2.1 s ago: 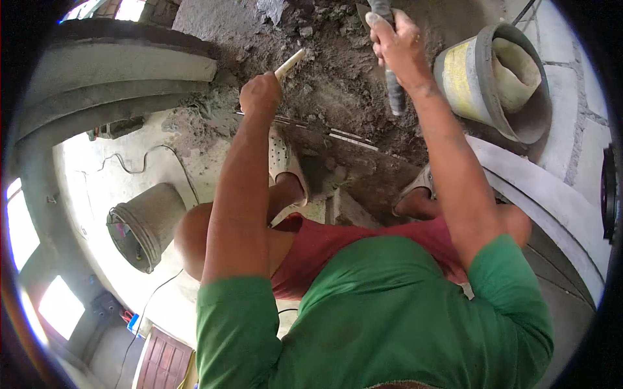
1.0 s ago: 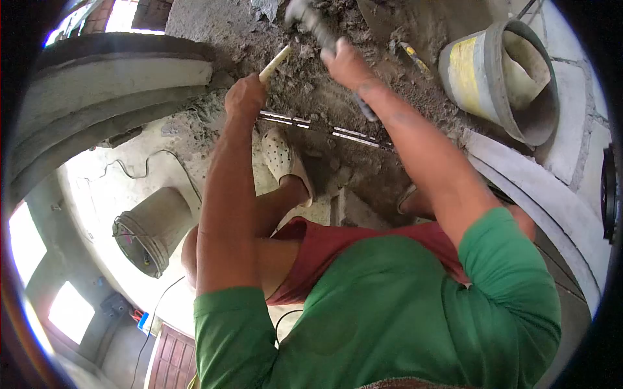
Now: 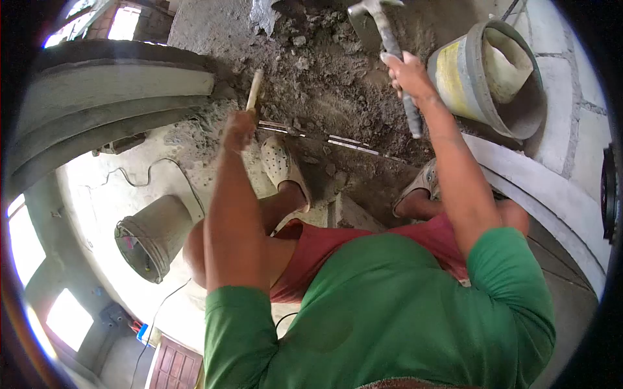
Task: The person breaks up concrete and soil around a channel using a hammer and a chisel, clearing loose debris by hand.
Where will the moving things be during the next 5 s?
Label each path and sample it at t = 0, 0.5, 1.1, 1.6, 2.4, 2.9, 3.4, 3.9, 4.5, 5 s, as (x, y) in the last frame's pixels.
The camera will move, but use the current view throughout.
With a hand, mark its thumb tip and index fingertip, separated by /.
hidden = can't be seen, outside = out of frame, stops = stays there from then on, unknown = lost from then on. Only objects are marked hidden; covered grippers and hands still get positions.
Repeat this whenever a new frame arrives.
claw hammer with wrapped handle: (393, 53) (389, 74) (420, 109) (441, 124) (405, 109) (398, 93) (399, 112) (376, 43) (393, 30) (418, 55)
chisel with cream-colored handle: (252, 101) (273, 109) (353, 138) (361, 116) (361, 120) (360, 119) (366, 125) (359, 116) (358, 112) (367, 110)
left hand: (258, 114)/(256, 123) (276, 121)/(272, 127) (352, 151)/(346, 154) (358, 129)/(352, 131) (362, 132)/(353, 135) (360, 131)/(352, 134) (364, 134)/(355, 135) (358, 127)/(352, 130) (356, 123)/(351, 125) (361, 122)/(356, 124)
right hand: (382, 59)/(387, 64) (383, 82)/(388, 86) (418, 124)/(425, 123) (439, 137)/(445, 129) (409, 119)/(413, 109) (394, 99)/(401, 90) (393, 107)/(401, 96) (370, 56)/(380, 42) (346, 8)/outside (410, 64)/(421, 62)

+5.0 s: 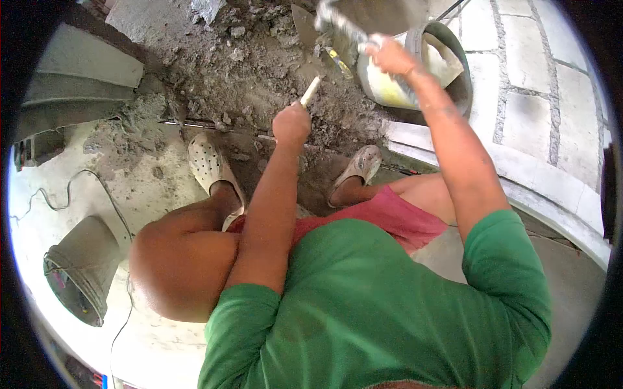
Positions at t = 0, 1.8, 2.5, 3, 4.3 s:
claw hammer with wrapped handle: (368, 44) (395, 18) (373, 24) (392, 20) (385, 72)
left hand: (300, 110)/(293, 114) (292, 108)/(286, 108) (292, 106)/(286, 105) (294, 108)/(286, 107) (306, 102)/(303, 103)
right hand: (361, 50)/(368, 50) (364, 3)/outside (362, 29)/(371, 25) (371, 0)/outside (380, 81)/(393, 79)

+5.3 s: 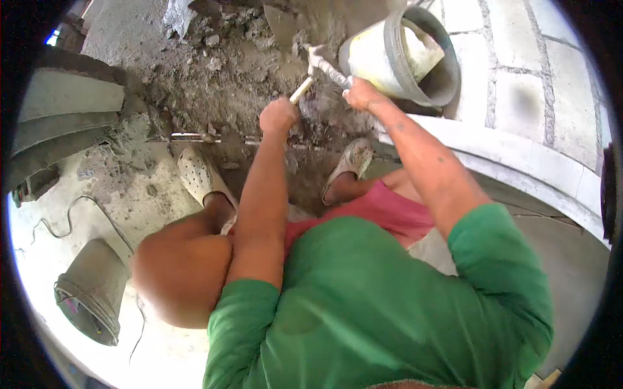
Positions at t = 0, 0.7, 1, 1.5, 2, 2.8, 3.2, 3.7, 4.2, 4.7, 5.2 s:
claw hammer with wrapped handle: (343, 82) (351, 93) (402, 31) (369, 65) (401, 43) (327, 64) (342, 75) (372, 22) (367, 14) (368, 88) (368, 102)
chisel with cream-colored handle: (296, 96) (303, 96) (302, 96) (301, 98) (286, 95) (285, 102) (288, 91) (289, 91) (288, 93) (280, 114) (280, 107)
large gray concrete chunk: hidden hidden hidden hidden hidden hidden (313, 108) (313, 108) (313, 108) (313, 121) (298, 110)
left hand: (291, 106)/(286, 105) (296, 106)/(291, 108) (294, 107)/(290, 108) (294, 109)/(289, 109) (292, 114)/(284, 115) (283, 113)/(279, 116) (286, 100)/(278, 101) (280, 100)/(277, 102) (283, 103)/(277, 103) (274, 125)/(268, 127) (278, 124)/(274, 124)
right hand: (346, 80)/(351, 73) (356, 97)/(365, 88) (382, 36)/(392, 29) (371, 72)/(378, 71) (390, 17)/(388, 24) (330, 71)/(339, 66) (343, 78)/(353, 75) (360, 24)/(375, 24) (345, 17)/(362, 12) (372, 104)/(380, 101) (370, 117)/(379, 115)

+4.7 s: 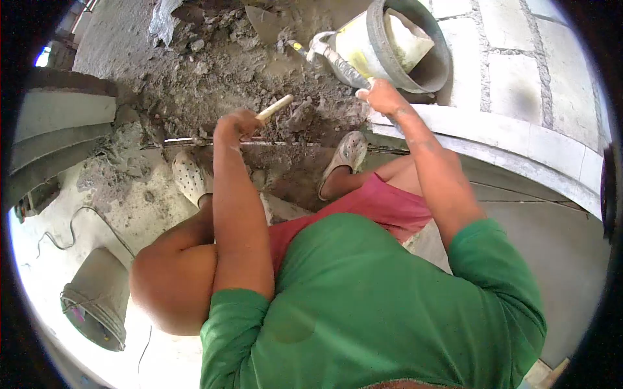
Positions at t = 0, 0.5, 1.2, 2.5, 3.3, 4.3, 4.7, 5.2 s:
claw hammer with wrapped handle: (354, 79) (355, 94) (312, 48) (310, 22) (331, 95) (269, 147) stops
chisel with cream-colored handle: (268, 112) (268, 105) (301, 123) (303, 123) (304, 123) outside outside (157, 8)
large gray concrete chunk: (302, 117) (287, 107) stops
jagged concrete chunk: hidden hidden hidden hidden hidden (326, 111) (321, 110) (327, 130)
left hand: (262, 123)/(257, 126) (266, 122)/(263, 123) (306, 137)/(298, 140) (310, 134)/(303, 140) (309, 138)/(301, 141) (198, 14)/(196, 30) (177, 6)/(195, 14) (173, 10)/(199, 19)
right hand: (359, 95)/(367, 91) (358, 108)/(368, 106) (308, 66)/(323, 57) (264, 22)/(289, 16) (331, 97)/(342, 92) (279, 158)/(286, 161) (312, 130)/(322, 95) (315, 102)/(317, 113)

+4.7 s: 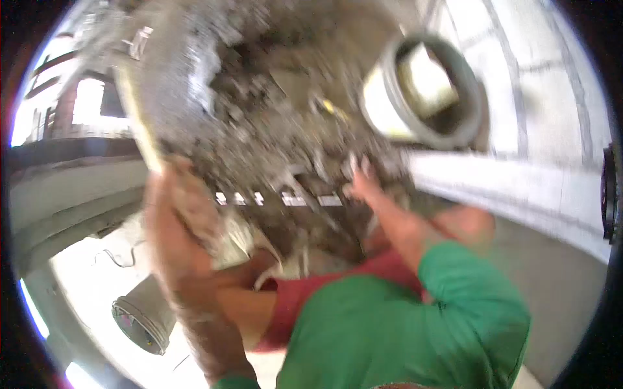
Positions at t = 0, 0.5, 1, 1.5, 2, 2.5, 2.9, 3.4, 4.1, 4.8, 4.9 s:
claw hammer with wrapped handle: (311, 199) (311, 199) (311, 199) (311, 199) (311, 199) (311, 199) (311, 199) (311, 199) (311, 199) (322, 194) (337, 196)
chisel with cream-colored handle: (152, 156) (152, 182) (143, 203) (155, 183) (165, 178) (158, 184) (158, 188) (144, 184) (145, 197) (201, 182) (193, 189)
large gray concrete chunk: (324, 165) (324, 165) (324, 165) (326, 164) (339, 165) (338, 165) (338, 165) (333, 184) hidden hidden hidden
jagged concrete chunk: (356, 169) (363, 188) hidden hidden hidden hidden hidden hidden hidden hidden hidden
left hand: (165, 172)/(184, 165) (161, 190)/(182, 184) (139, 204)/(163, 188) (153, 191)/(175, 178) (160, 189)/(183, 171) (153, 193)/(178, 178) (153, 196)/(177, 179) (143, 192)/(168, 183) (140, 194)/(165, 171) (192, 188)/(217, 173) (189, 186)/(210, 173)
right hand: (349, 189)/(356, 154) (347, 163)/(354, 171) (314, 157)/(317, 125) (325, 192)/(321, 166) (326, 194)/(332, 165) (332, 191)/(332, 171) (331, 186)/(343, 155) (327, 183)/(347, 169) (305, 190)/(316, 186) (324, 209)/(330, 209) (338, 210)/(344, 210)

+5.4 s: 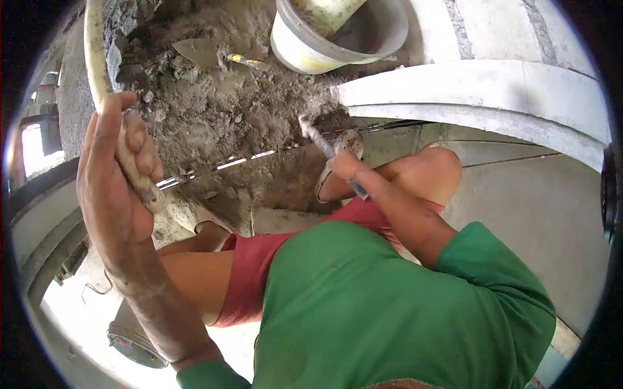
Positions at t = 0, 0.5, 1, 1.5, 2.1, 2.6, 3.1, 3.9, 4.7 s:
claw hammer with wrapped handle: (332, 156) (326, 156) (328, 159) (324, 118) (282, 86) (294, 79) (277, 63) (309, 101) (288, 53)
chisel with cream-colored handle: (107, 112) (257, 113) (270, 134) (288, 136) (292, 132) (293, 132) (293, 130) (294, 131) (288, 125)
left hand: (109, 103)/(132, 98) (258, 124)/(259, 136) (271, 141)/(266, 147) (291, 149)/(287, 155) (298, 146)/(293, 152) (298, 144)/(292, 151) (297, 144)/(292, 150) (300, 147)/(295, 151) (292, 135)/(289, 144)
right hand: (330, 162)/(337, 156) (325, 169)/(325, 166) (320, 166)/(328, 167) (316, 130)/(330, 128) (270, 103)/(282, 83) (277, 96)/(293, 82) (256, 83)/(276, 71) (309, 113)/(325, 105) (272, 69)/(296, 64)

